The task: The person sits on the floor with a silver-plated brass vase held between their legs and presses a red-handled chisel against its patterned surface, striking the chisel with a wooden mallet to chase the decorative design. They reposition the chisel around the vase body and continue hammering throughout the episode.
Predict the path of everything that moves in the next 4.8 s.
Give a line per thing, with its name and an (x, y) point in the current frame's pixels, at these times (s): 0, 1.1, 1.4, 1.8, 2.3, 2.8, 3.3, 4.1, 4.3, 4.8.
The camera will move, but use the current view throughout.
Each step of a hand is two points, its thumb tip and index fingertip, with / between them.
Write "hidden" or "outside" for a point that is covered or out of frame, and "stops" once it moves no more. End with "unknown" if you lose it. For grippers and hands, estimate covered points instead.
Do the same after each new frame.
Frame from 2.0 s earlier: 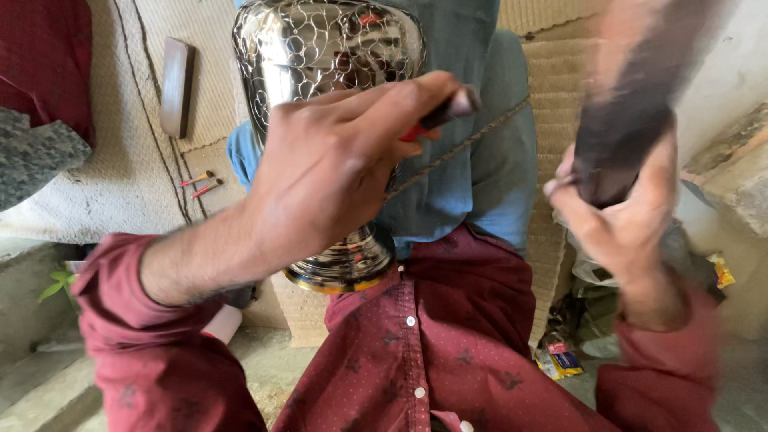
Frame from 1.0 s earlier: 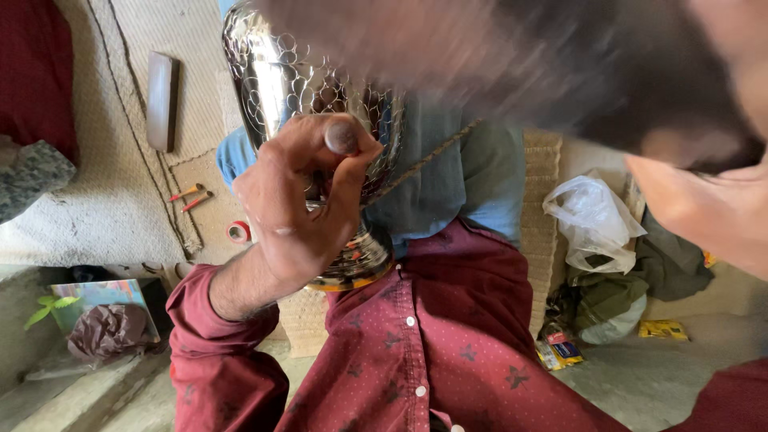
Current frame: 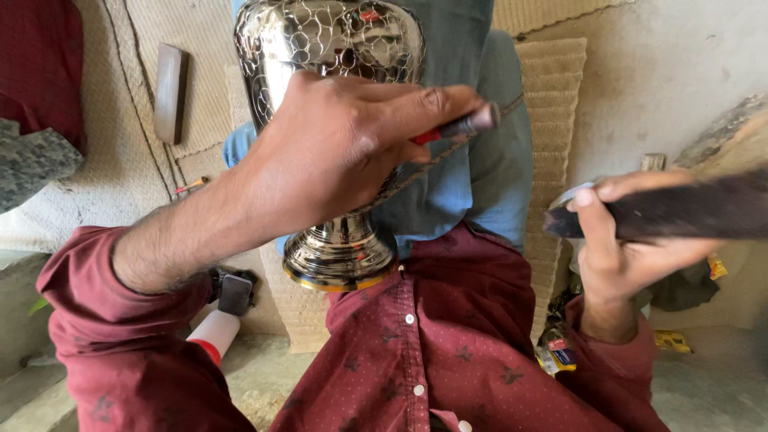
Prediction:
red-handled metal chisel: (458, 125) (467, 170) (466, 169) (468, 121) (384, 99) (345, 133) (248, 67) (480, 126) (482, 145) (476, 146)
dark wooden mallet: (666, 211) (600, 204) (607, 202) (663, 156) (636, 75) (518, 88) (657, 153) (612, 179) (637, 184) (654, 178)
left hand: (424, 149)/(483, 96) (431, 169)/(499, 165) (439, 174)/(504, 164) (421, 144)/(481, 92) (379, 126)/(372, 84) (368, 130)/(318, 115) (291, 82)/(244, 40) (444, 156)/(531, 114) (435, 173)/(528, 137) (428, 167)/(518, 139)
right hand: (575, 193)/(693, 172) (517, 217)/(614, 201) (524, 208)/(613, 189) (570, 185)/(682, 144) (609, 147)/(631, 75) (668, 123)/(580, 31) (544, 158)/(563, 160) (519, 214)/(564, 198) (533, 209)/(611, 194) (555, 205)/(622, 195)

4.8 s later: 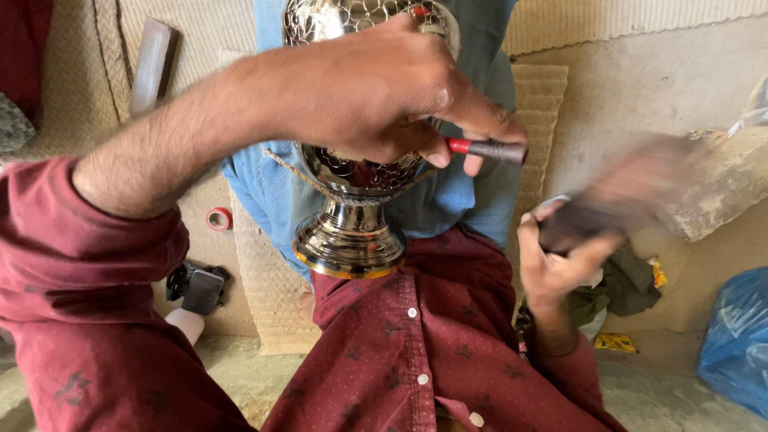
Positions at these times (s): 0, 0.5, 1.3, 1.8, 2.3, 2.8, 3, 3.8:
red-handled metal chisel: (485, 149) (474, 109) (364, 96) (447, 88) (486, 123) (481, 178) (479, 179) (473, 121)
dark wooden mallet: (618, 194) (578, 129) (523, 52) (661, 78) (664, 125) (561, 200) (553, 201) (605, 145)
left hand: (437, 166)/(525, 145) (434, 136)/(494, 75) (382, 108)/(342, 43) (420, 118)/(441, 45) (435, 141)/(519, 93) (429, 179)/(516, 180) (437, 192)/(527, 185) (437, 143)/(492, 95)
right hand: (531, 214)/(591, 208) (576, 189)/(679, 147) (620, 98)/(552, 12) (648, 137)/(712, 66) (565, 196)/(675, 154) (526, 223)/(583, 225) (525, 218)/(589, 216) (582, 184)/(620, 147)

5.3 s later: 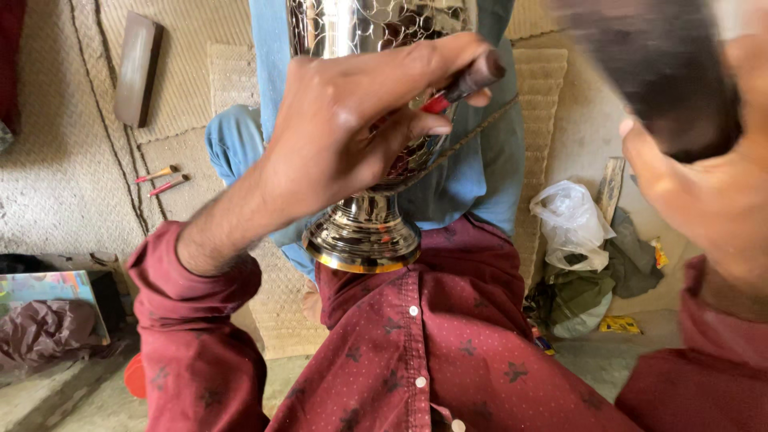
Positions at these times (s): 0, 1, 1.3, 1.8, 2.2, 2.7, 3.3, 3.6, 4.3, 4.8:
red-handled metal chisel: (463, 84) (491, 151) (474, 116) (389, 86) (350, 109) (415, 80) (481, 114) (489, 157) (475, 121) (389, 107)
dark wooden mallet: (658, 72) (644, 160) (585, 113) (686, 73) (501, 60) (690, 69) (628, 117) (649, 159) (617, 126) (741, 97)
left hand: (432, 117)/(466, 53) (449, 165)/(537, 136) (430, 130)/(497, 84) (386, 111)/(386, 63) (380, 123)/(343, 99) (408, 106)/(406, 56) (447, 139)/(497, 87) (460, 174)/(523, 145) (424, 130)/(471, 101) (391, 116)/(404, 88)
right hand: (645, 126)/(680, 67) (554, 203)/(633, 176) (595, 176)/(688, 127) (631, 107)/(643, 48) (646, 123)/(573, 42) (689, 142)/(686, 118) (583, 161)/(628, 113) (542, 203)/(605, 189) (601, 169)/(658, 120) (671, 127)/(680, 124)

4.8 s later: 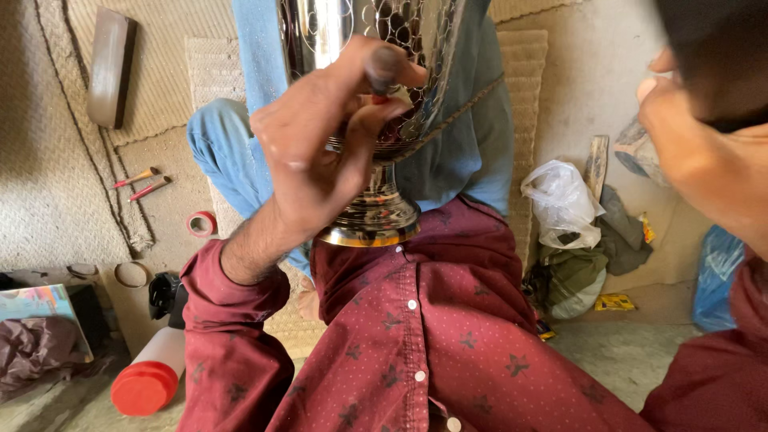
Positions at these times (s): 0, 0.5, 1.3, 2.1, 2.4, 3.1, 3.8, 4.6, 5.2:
red-handled metal chisel: (382, 77) (354, 94) (420, 67) (489, 124) (490, 156) (488, 149) (401, 97) hidden hidden
dark wooden mallet: (720, 58) (508, 50) (640, 58) (577, 108) (636, 186) (577, 155) (641, 71) (435, 102) (472, 98)
left hand: (384, 90)/(398, 51) (372, 105)/(353, 75) (410, 94)/(413, 50) (428, 130)/(516, 101) (424, 149)/(524, 153) (424, 141)/(515, 134) (384, 113)/(404, 80) (354, 161)/(309, 124) (349, 147)/(293, 110)
right hand: (655, 92)/(663, 90) (654, 108)/(639, 54) (657, 110)/(694, 30) (574, 170)/(636, 128) (535, 178)/(577, 167) (547, 172)/(611, 163) (637, 118)/(674, 45) (664, 122)/(541, 63) (666, 133)/(555, 78)

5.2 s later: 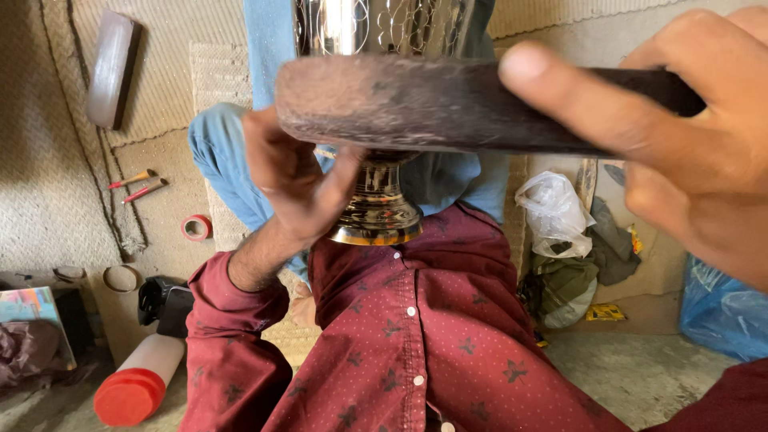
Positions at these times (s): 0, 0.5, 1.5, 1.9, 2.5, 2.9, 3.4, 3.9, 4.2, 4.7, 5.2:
red-handled metal chisel: hidden (454, 112) (490, 163) (480, 184) (333, 104) (358, 101) (391, 96) (429, 91) (491, 138) (494, 162) (495, 141)
dark wooden mallet: (474, 106) (617, 95) (615, 180) (549, 195) (518, 61) (388, 123) (482, 84) (590, 87) (608, 132) (645, 203) (598, 126)
left hand: (350, 152)/(297, 114) (433, 128)/(463, 84) (442, 161)/(525, 160) (443, 186)/(506, 190) (376, 123)/(302, 91) (374, 153)/(307, 122) (388, 130)/(361, 90) (427, 115)/(426, 63) (456, 154)/(524, 117) (445, 166)/(530, 148) (428, 140)/(518, 113)
right hand: (657, 143)/(555, 87) (609, 142)/(673, 111) (540, 184)/(553, 181) (528, 199)/(579, 200) (640, 106)/(646, 67) (612, 113)/(535, 35) (651, 117)/(527, 37) (663, 135)/(702, 73) (586, 174)/(657, 139) (592, 179)/(645, 180) (605, 164)/(661, 136)

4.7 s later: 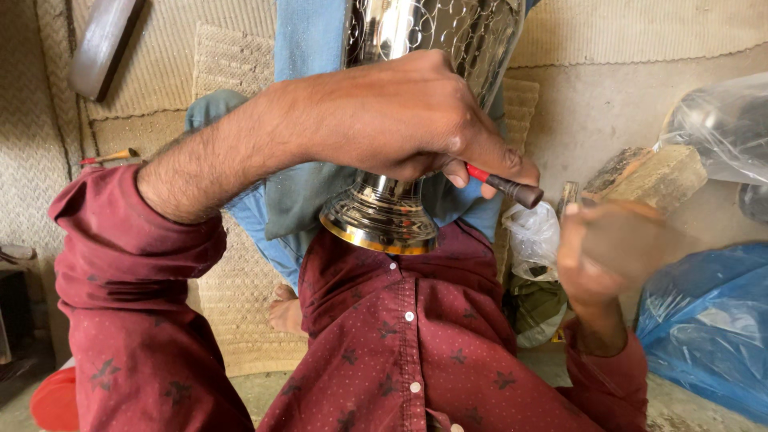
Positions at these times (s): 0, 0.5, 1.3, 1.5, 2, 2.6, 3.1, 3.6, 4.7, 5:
red-handled metal chisel: (504, 185) (509, 165) (421, 124) hidden hidden hidden (490, 150) (498, 175) (487, 155) (476, 155)
dark wooden mallet: (624, 238) (588, 163) (594, 106) (508, 102) (412, 166) (529, 114) (686, 234) (655, 215) (606, 193) (550, 165)
left hand: (456, 183)/(540, 176) (442, 156)/(536, 142) (413, 138)/(420, 116) (380, 145)/(376, 129) (373, 176)/(336, 143) (431, 142)/(420, 103) (453, 158)/(506, 141) (451, 168)/(521, 160) (444, 162)/(495, 142) (446, 159)/(485, 137)
right hand: (576, 210)/(628, 217) (590, 198)/(646, 180) (630, 179)/(627, 110) (642, 164)/(592, 91) (625, 184)/(550, 138) (647, 172)/(666, 123) (606, 209)/(707, 204) (554, 205)/(592, 202) (584, 203)/(642, 188) (585, 191)/(632, 177)

